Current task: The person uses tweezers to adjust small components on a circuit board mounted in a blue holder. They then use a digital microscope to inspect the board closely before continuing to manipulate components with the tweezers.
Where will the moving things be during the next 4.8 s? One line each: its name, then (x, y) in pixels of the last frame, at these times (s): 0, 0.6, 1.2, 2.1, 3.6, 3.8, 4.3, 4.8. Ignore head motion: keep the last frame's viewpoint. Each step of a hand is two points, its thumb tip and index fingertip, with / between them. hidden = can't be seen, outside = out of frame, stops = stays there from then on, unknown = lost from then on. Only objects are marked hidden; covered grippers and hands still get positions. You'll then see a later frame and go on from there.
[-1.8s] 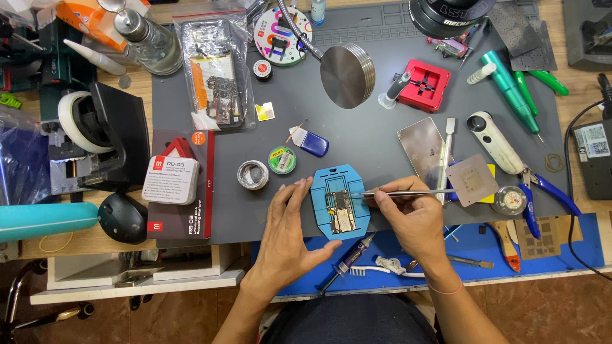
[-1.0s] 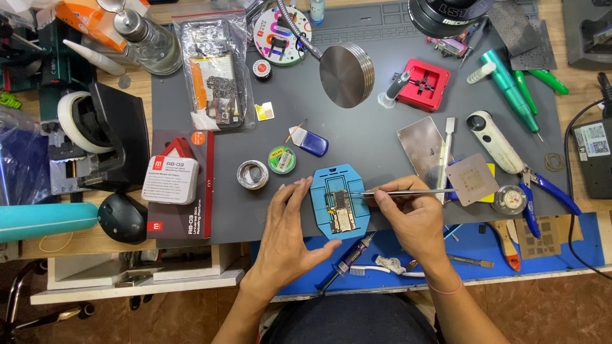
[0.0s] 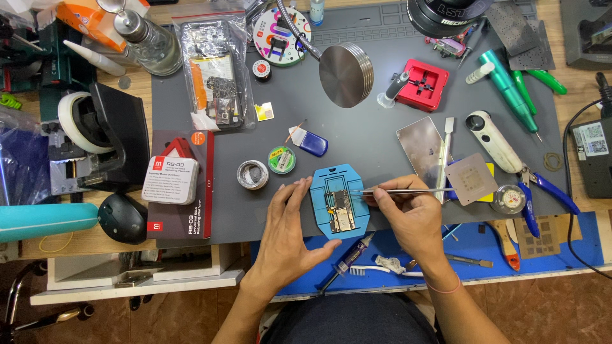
metal tweezers: (400, 191) (399, 191) (397, 192) (405, 191) (424, 196) (423, 196) (423, 196) (411, 191)
left hand: (338, 243)/(306, 181) (338, 243)/(305, 181) (338, 242)/(305, 181) (337, 243)/(305, 179) (343, 247)/(295, 197) (343, 249)/(296, 200) (344, 249)/(299, 207) (342, 245)/(301, 192)
right hand: (378, 192)/(380, 189) (377, 193)/(378, 189) (373, 194)/(376, 189) (387, 189)/(389, 185) (426, 200)/(421, 194) (426, 199)/(420, 193) (425, 198)/(420, 192) (404, 191)/(403, 187)

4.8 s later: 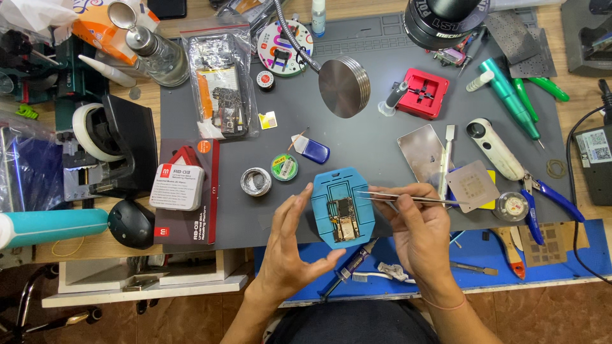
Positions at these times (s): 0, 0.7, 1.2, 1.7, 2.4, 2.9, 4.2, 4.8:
blue holder with circuit board: (342, 208) (341, 211) (338, 201) (334, 198) (335, 203) (342, 187) (332, 202) (332, 202)
metal tweezers: (409, 198) (406, 192) (425, 201) (416, 199) (409, 196) (422, 178) (398, 195) (394, 195)
left hand: (343, 251)/(301, 199) (368, 241)/(320, 191) (334, 230)/(317, 173) (339, 224)/(311, 173) (339, 228)/(312, 178) (354, 215)/(323, 160) (336, 230)/(320, 178) (336, 230)/(317, 177)
right hand: (403, 198)/(402, 194) (403, 191)/(405, 187) (405, 193)/(409, 192) (393, 197)/(399, 191) (397, 189)/(395, 186) (422, 176)/(420, 168) (373, 196)/(380, 190) (372, 197)/(380, 190)

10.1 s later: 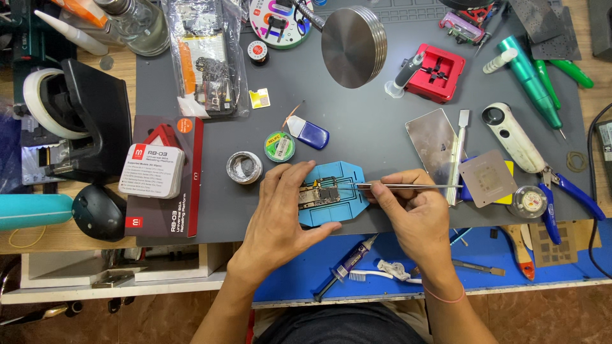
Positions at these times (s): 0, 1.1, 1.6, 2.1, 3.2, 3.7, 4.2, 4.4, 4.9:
blue holder with circuit board: (330, 194) (342, 179) (347, 173) (347, 172) (350, 172) (352, 174) (353, 189) (352, 208) (329, 181)
metal tweezers: (399, 186) (410, 178) (412, 165) (416, 168) (421, 174) (421, 176) (417, 162) (404, 163) (381, 170)
left hand: (333, 226)/(313, 162) (347, 218)/(325, 145) (357, 208)/(337, 143) (353, 208)/(332, 145) (354, 210)/(343, 145) (356, 213)/(343, 148) (354, 213)/(326, 154) (332, 191)/(345, 173) (302, 183)/(321, 157)
right hand: (375, 187)/(384, 181) (385, 177)/(392, 147) (387, 165)/(393, 136) (389, 167)/(398, 136) (396, 177)/(409, 143) (396, 178)/(411, 146) (393, 160)/(390, 133) (380, 164)/(370, 142) (430, 172)/(398, 143)

